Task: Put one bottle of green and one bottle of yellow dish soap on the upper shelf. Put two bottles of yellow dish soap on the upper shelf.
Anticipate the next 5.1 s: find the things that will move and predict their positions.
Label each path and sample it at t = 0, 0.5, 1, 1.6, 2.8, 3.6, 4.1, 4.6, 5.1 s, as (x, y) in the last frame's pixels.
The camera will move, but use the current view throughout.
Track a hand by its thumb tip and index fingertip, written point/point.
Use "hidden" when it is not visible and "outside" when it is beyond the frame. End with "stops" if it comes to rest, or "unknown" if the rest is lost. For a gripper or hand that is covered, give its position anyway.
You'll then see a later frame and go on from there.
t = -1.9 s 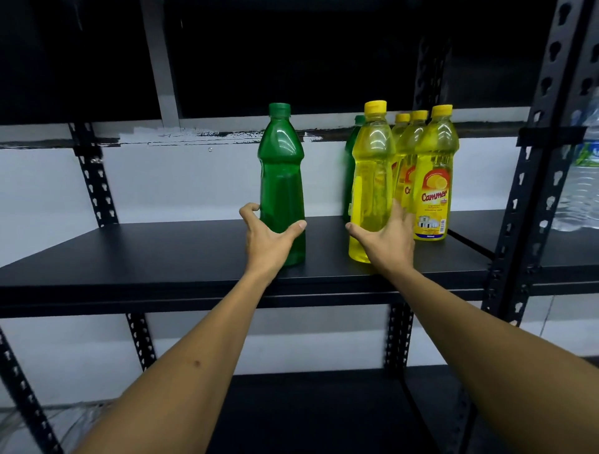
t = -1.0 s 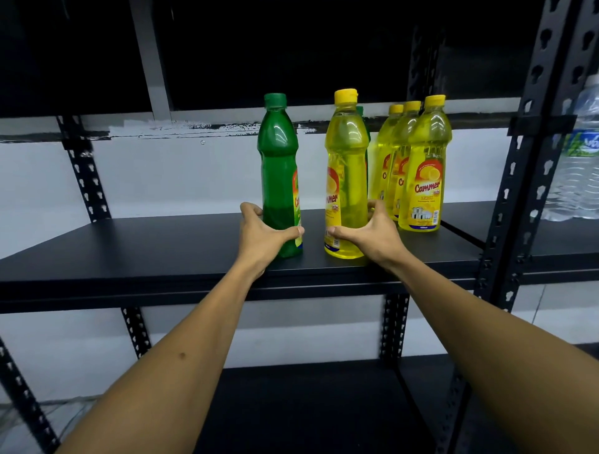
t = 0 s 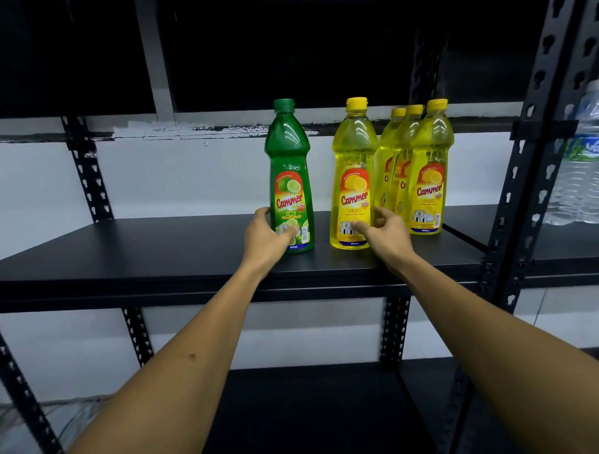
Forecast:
green dish soap bottle: (289, 178) (293, 177) (303, 174) (304, 171) (321, 174) (381, 173) stops
yellow dish soap bottle: (354, 176) (356, 174) (366, 169) (365, 167) (357, 172) stops
left hand: (295, 224)/(274, 209) (301, 229)/(281, 214) (309, 223)/(293, 209) (308, 230)/(293, 213) (308, 246)/(289, 252) (306, 245)/(288, 250) (305, 244)/(288, 250) (303, 251)/(297, 253) (289, 346)/(283, 294)
right hand: (353, 220)/(369, 206) (349, 223)/(367, 210) (362, 210)/(378, 203) (359, 207)/(377, 201) (323, 225)/(342, 212) (385, 226)/(396, 210) (382, 222)/(394, 207) (399, 239)/(399, 232) (365, 338)/(369, 302)

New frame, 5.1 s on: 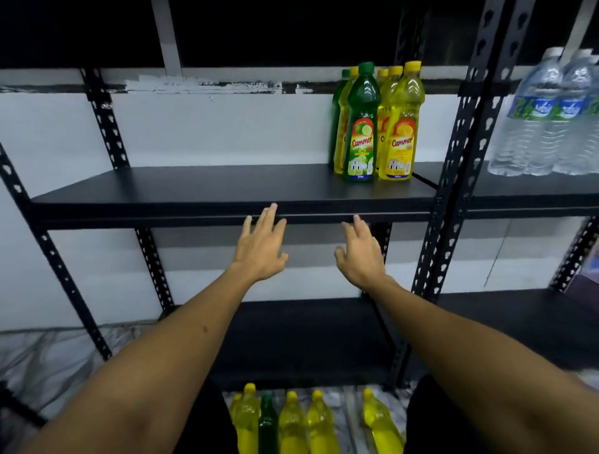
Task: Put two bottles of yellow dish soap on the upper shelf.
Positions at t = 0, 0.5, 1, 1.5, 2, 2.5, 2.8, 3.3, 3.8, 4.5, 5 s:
yellow dish soap bottle: (248, 423) (248, 423) (248, 423) (245, 436) (244, 437) (248, 398) (244, 346) (248, 290) (264, 251) (261, 117) (271, 128)
yellow dish soap bottle: (322, 428) (322, 428) (322, 428) (322, 442) (322, 443) (315, 411) (306, 361) (302, 288) (317, 246) (306, 109) (312, 126)
left hand: (285, 252)/(281, 216) (208, 323)/(196, 313) (236, 390)/(219, 393) (264, 434)/(227, 418) (262, 435)/(231, 425) (262, 410)/(241, 401) (262, 354)/(244, 346) (270, 289)/(259, 276) (285, 255)/(270, 232) (285, 117)/(257, 106) (293, 130)/(270, 116)
right hand: (341, 247)/(346, 223) (301, 330)/(304, 316) (309, 407)/(318, 394) (306, 444)/(334, 427) (309, 447)/(329, 430) (302, 417)/(323, 395) (293, 363)/(314, 350) (289, 287)/(316, 263) (302, 248)/(331, 214) (287, 117)/(330, 84) (299, 132)/(335, 106)

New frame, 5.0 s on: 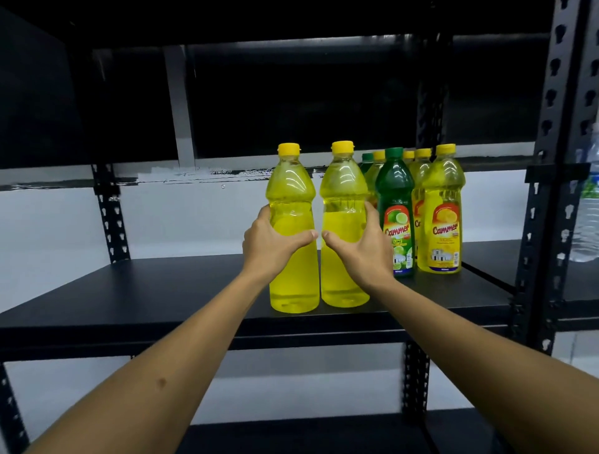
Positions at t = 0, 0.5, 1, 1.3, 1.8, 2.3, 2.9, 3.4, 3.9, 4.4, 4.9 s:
yellow dish soap bottle: (292, 230) (301, 226) (291, 225) (292, 226) (291, 226) (287, 225) (293, 221) (303, 215) stops
yellow dish soap bottle: (344, 227) (348, 224) (350, 223) (343, 224) (338, 222) (335, 223) (336, 220) (338, 214) (334, 208) stops
left hand: (319, 230)/(288, 212) (311, 270)/(295, 244) (281, 241)/(273, 244) (292, 260)/(283, 246) (294, 260)/(278, 246) (295, 261)/(274, 248) (298, 255)/(288, 251) (305, 245)/(300, 241) (306, 241)/(300, 239) (307, 241)/(301, 239) (307, 241)/(294, 236)
right hand: (326, 231)/(366, 198) (323, 255)/(352, 230) (334, 261)/(352, 243) (329, 278)/(350, 248) (341, 274)/(344, 253) (337, 267)/(346, 251) (327, 268)/(338, 250) (333, 253)/(345, 243) (332, 243)/(344, 235) (329, 240)/(341, 233) (330, 236)/(343, 230)

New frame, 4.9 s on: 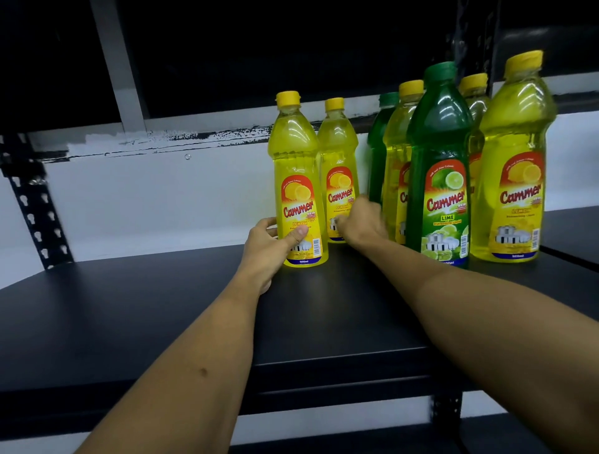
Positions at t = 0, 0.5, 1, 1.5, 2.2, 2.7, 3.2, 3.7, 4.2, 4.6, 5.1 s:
yellow dish soap bottle: (297, 182) (297, 182) (336, 177) (345, 175) (364, 167) stops
left hand: (306, 225)/(287, 219) (274, 244)/(267, 244) (278, 259)/(279, 257) (277, 259)/(278, 257) (281, 299)/(274, 302) outside/(286, 424) outside outside outside outside outside
right hand: (338, 215)/(354, 207) (289, 228)/(300, 212) (334, 223)/(360, 209) (348, 218)/(360, 208) (360, 292)/(373, 296) outside/(437, 423) outside outside outside outside outside

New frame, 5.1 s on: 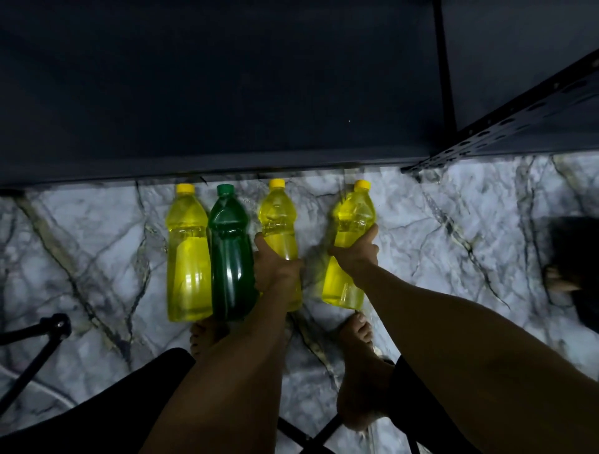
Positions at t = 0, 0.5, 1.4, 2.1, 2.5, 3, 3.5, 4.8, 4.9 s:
yellow dish soap bottle: (280, 246) (272, 262) hidden hidden hidden hidden hidden hidden hidden

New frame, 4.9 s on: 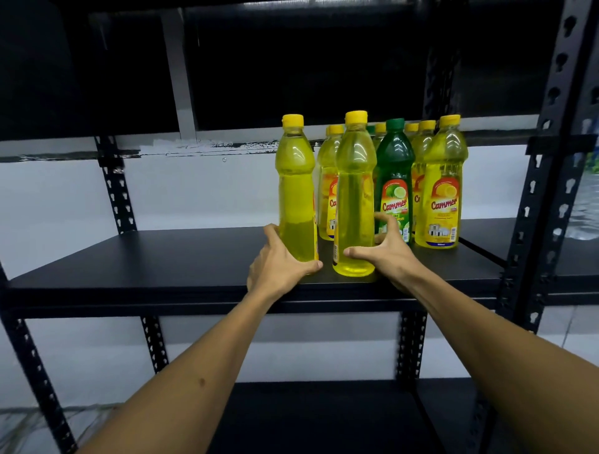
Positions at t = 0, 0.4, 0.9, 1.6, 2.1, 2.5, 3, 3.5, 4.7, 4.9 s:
yellow dish soap bottle: (356, 197) (354, 196) (352, 195) (351, 193) (347, 190) (343, 189) stops
left hand: (323, 261)/(281, 232) (303, 267)/(281, 241) (287, 262)/(274, 242) (304, 254)/(277, 241) (303, 250)/(284, 236) (304, 249)/(283, 235) (304, 249)/(284, 236) (266, 256)/(257, 260) (260, 242)/(249, 244) (260, 243)/(250, 244)
right hand: (341, 253)/(368, 216) (341, 254)/(368, 232) (351, 251)/(370, 233) (343, 247)/(364, 244) (344, 240)/(359, 240) (341, 238)/(359, 240) (339, 237)/(356, 240) (326, 252)/(333, 250) (288, 224)/(302, 216) (288, 222)/(304, 212)

